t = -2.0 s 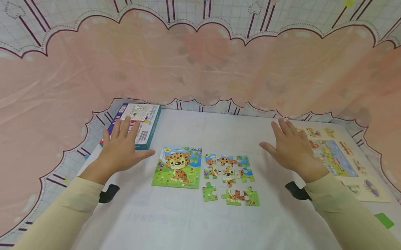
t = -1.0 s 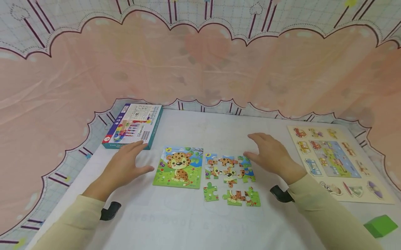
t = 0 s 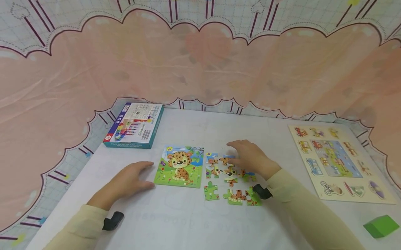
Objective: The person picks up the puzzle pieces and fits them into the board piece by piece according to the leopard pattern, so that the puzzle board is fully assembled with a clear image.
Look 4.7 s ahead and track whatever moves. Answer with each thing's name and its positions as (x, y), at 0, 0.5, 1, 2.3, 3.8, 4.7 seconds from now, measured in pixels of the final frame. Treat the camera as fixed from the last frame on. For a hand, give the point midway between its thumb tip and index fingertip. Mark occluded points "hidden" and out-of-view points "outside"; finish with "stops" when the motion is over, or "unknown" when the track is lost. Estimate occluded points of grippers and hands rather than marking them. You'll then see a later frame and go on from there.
blue corner puzzle piece with yellow logo: (212, 158) (212, 158) (212, 158) (208, 152) (179, 151) (172, 151)
right hand: (224, 153) (215, 154) (212, 156) (207, 151) (180, 150) (172, 152)

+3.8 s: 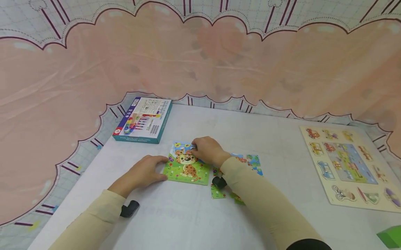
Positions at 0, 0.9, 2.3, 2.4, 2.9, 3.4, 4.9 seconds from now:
blue corner puzzle piece with yellow logo: (187, 148) (180, 148) stops
right hand: (188, 147) (180, 148) (178, 148) (178, 148) (179, 148) (193, 148) (233, 157)

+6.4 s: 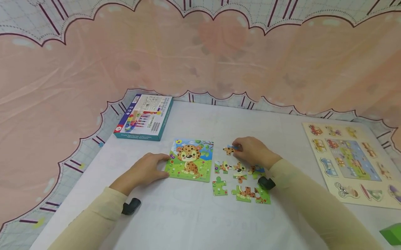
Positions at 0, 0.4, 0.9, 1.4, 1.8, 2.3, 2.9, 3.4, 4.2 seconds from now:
puzzle piece with spotted leopard forehead: (229, 150) (226, 147) (216, 147) (208, 147) (203, 148) (198, 148) (193, 148) (190, 147) (189, 147)
right hand: (229, 150) (225, 146) (216, 146) (208, 145) (203, 146) (198, 146) (193, 147) (190, 147) (188, 147)

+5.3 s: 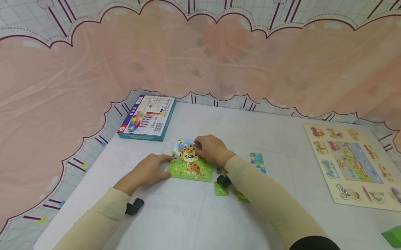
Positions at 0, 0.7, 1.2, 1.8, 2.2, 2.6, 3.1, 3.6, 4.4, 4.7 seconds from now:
right hand: (191, 147) (190, 147) (189, 147) (195, 142) (207, 146) (227, 149) (242, 154) (249, 157) (254, 158) (254, 157)

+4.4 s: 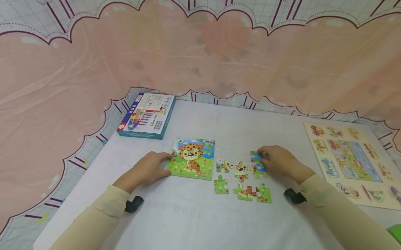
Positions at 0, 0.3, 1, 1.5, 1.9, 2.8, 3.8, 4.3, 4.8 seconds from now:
blue corner puzzle piece with foliage: (256, 156) (256, 155) (254, 152) (252, 151) (251, 150) (239, 149) (216, 150) (210, 149) (206, 148)
right hand: (254, 156) (254, 156) (252, 152) (251, 151) (249, 150) (238, 148) (214, 149) (208, 149) (206, 148)

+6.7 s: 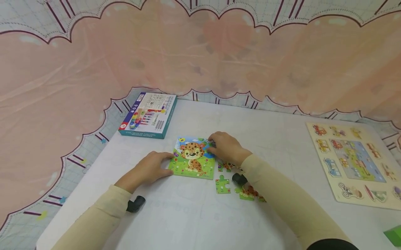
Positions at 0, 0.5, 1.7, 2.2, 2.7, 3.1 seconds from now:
right hand: (204, 145) (216, 148) (222, 160) stops

